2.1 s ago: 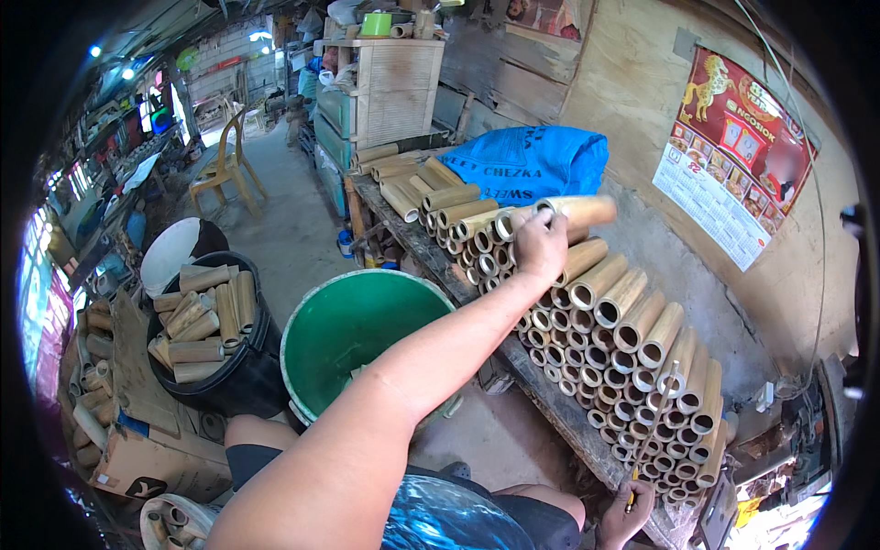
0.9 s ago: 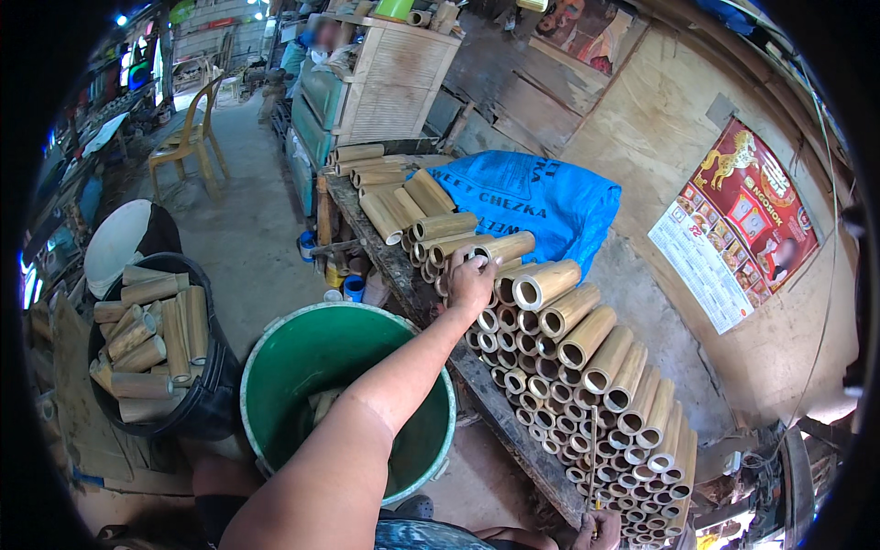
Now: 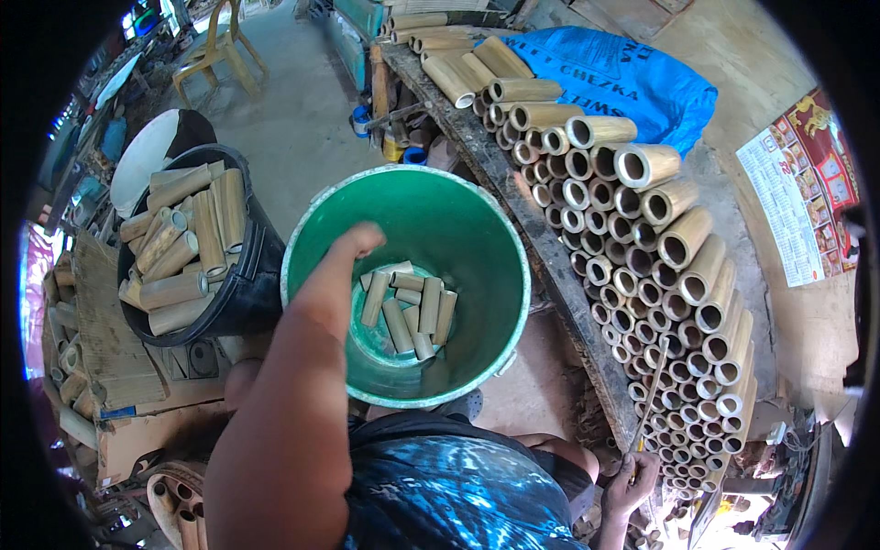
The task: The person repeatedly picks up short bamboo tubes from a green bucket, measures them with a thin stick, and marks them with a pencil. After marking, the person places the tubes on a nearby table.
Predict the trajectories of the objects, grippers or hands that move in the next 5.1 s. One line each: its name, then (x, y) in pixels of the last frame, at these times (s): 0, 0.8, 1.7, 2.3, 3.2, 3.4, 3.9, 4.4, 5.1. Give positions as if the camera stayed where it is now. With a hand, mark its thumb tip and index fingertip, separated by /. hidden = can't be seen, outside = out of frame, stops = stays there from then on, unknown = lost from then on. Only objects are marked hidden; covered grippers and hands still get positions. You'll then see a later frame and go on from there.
pale bamboo tube: (397, 326) (397, 326) (397, 326) (395, 315) (546, 469) (556, 465) (554, 458) (554, 465) (461, 469)
thin measuring stick: (650, 396) (565, 380) (548, 372) (575, 356) (655, 330) (657, 335) (667, 339) (667, 345) (520, 394)
yellow pencil: hidden hidden hidden (591, 418) (611, 433) (612, 435) (616, 437) (616, 442) (591, 460)
left hand: (380, 243)/(377, 249) (379, 305)/(377, 296) (383, 314)/(376, 302) (394, 290)/(386, 274) (466, 448)/(468, 415) (479, 458)/(479, 434) (477, 441)/(483, 411) (474, 449)/(484, 426) (456, 366)/(446, 321)
right hand: (631, 455)/(630, 460) (592, 428)/(595, 427) (583, 423)/(588, 418) (586, 427)/(589, 429) (604, 422)/(603, 417) (606, 423)/(608, 417) (610, 426)/(610, 419) (610, 432)/(614, 424) (574, 465)/(580, 460)

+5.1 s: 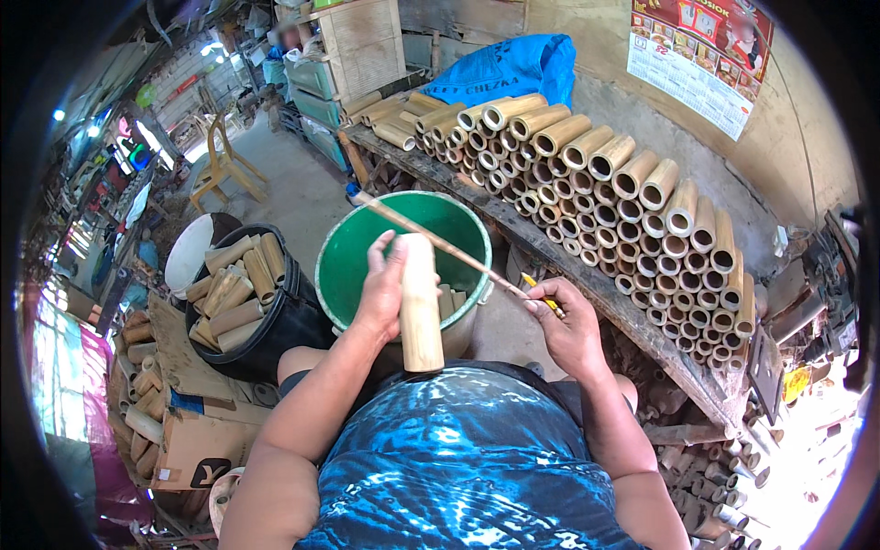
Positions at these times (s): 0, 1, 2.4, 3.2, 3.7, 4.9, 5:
pale bamboo tube: (419, 302) (455, 305) (452, 296) stops
thin measuring stick: (444, 246) (401, 314) (411, 316) (410, 310) (413, 313) (406, 307) (406, 309)
yellow pencil: (543, 296) (497, 301) (538, 286) (538, 281) (541, 275) (551, 276) (560, 275)
left hand: (401, 243)/(401, 238) (426, 320)/(389, 293) (389, 305)/(410, 298) (390, 305)/(413, 297) (397, 310)/(415, 299) (386, 304)/(411, 297) (384, 303)/(409, 296)
right hand: (531, 306)/(533, 298) (489, 321)/(492, 315) (520, 296)/(523, 293) (524, 300)/(522, 287) (528, 290)/(526, 285) (531, 297)/(539, 275) (537, 296)/(547, 269)

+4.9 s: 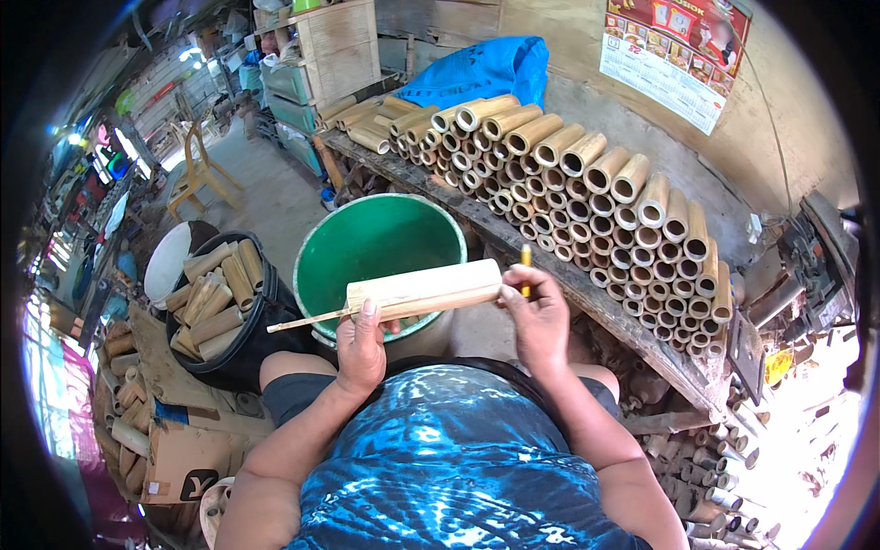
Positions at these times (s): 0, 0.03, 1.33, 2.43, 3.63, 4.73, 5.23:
pale bamboo tube: (424, 289) (424, 290) (420, 367) (418, 369) (415, 370) (411, 370) (406, 370)
thin measuring stick: (385, 305) (384, 307) (379, 371) (371, 375) (367, 376) stops
yellow pencil: (525, 269) (534, 268) (499, 374) (481, 376) (459, 371) (441, 374) (427, 371)
left hand: (365, 302)/(389, 295) (363, 302)/(387, 294) (362, 362)/(388, 357) (370, 369)/(383, 363) stops
right hand: (507, 291)/(513, 270) (512, 290)/(522, 263) (485, 378)/(481, 370) (473, 376)/(469, 372) (449, 375)/(442, 368) (426, 376)/(424, 370) (413, 372)/(410, 366)

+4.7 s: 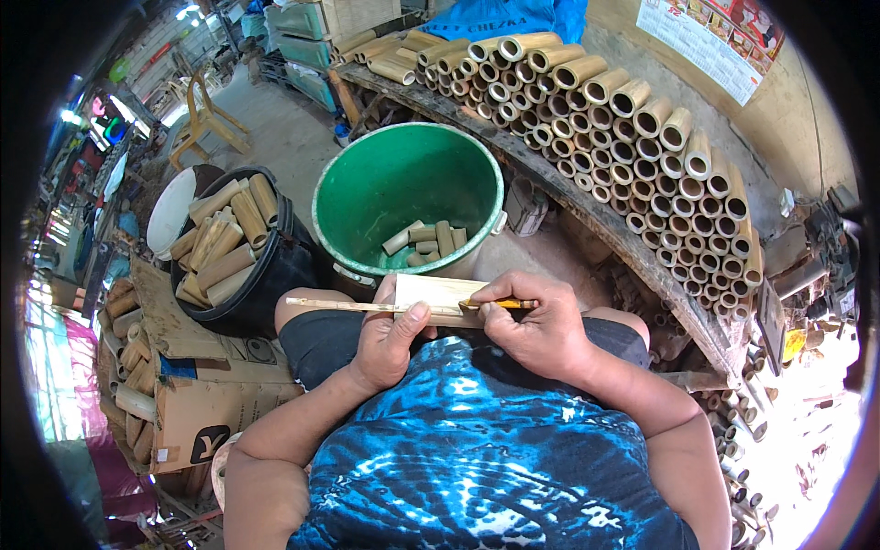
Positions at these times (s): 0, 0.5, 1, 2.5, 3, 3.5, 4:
pale bamboo tube: (461, 301) (456, 301) (463, 286) (477, 261) (474, 262) (471, 265) (477, 297)
thin measuring stick: (406, 309) (404, 308) (412, 299) (431, 284) (428, 284) (425, 281) (430, 301)
yellow pencil: (500, 304) (486, 300) (584, 261) (584, 273) (578, 274) (578, 274) (583, 283)
left hand: (421, 304)/(430, 286) (421, 305)/(428, 287) (401, 292)/(414, 275) (405, 276)/(413, 244) (404, 280)/(411, 248) (401, 278)/(419, 255) (412, 289)/(425, 275)
right hand: (484, 307)/(481, 300) (470, 301)/(465, 294) (550, 278)/(557, 249) (559, 275)/(560, 266) (557, 274)/(557, 265) (560, 278)/(555, 265) (567, 285)/(564, 275)

